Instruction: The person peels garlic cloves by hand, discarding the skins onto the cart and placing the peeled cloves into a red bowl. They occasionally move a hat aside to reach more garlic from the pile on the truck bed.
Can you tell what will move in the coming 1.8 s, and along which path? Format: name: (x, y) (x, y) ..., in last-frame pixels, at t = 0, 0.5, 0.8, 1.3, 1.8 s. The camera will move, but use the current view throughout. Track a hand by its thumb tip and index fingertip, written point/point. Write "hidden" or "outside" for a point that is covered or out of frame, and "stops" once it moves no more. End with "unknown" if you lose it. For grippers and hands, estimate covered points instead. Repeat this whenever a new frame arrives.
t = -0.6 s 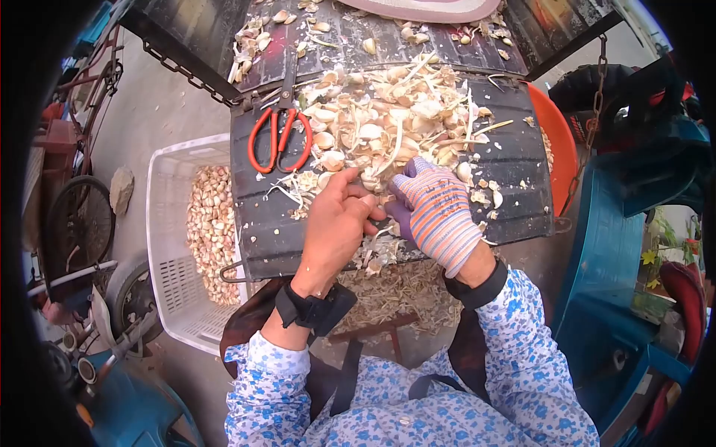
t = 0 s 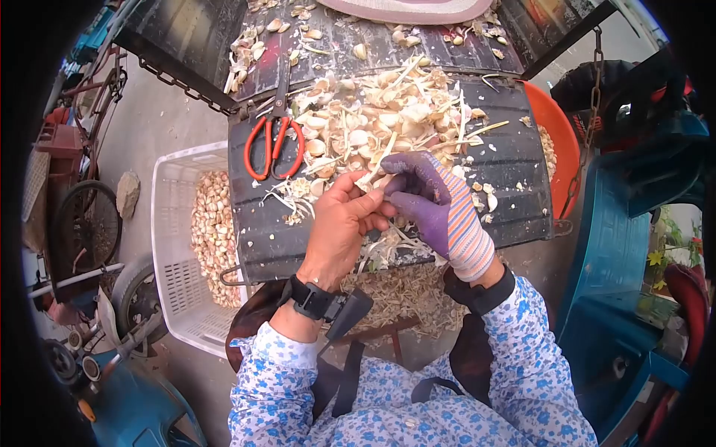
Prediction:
dry garlic stalk: (381, 160) (363, 157) (373, 166) (393, 169) (393, 169)
garlic clove with thin tip: (379, 183) (378, 174) (391, 189) (380, 203) (399, 214)
left hand: (375, 191)/(376, 175) (374, 187)/(378, 162) (379, 197)/(374, 169) (388, 213)/(395, 197) (403, 221)/(407, 206)
right hand: (400, 197)/(388, 168) (410, 169)/(414, 148) (400, 188)/(401, 178) (391, 203)/(393, 199) (406, 183)/(402, 188)

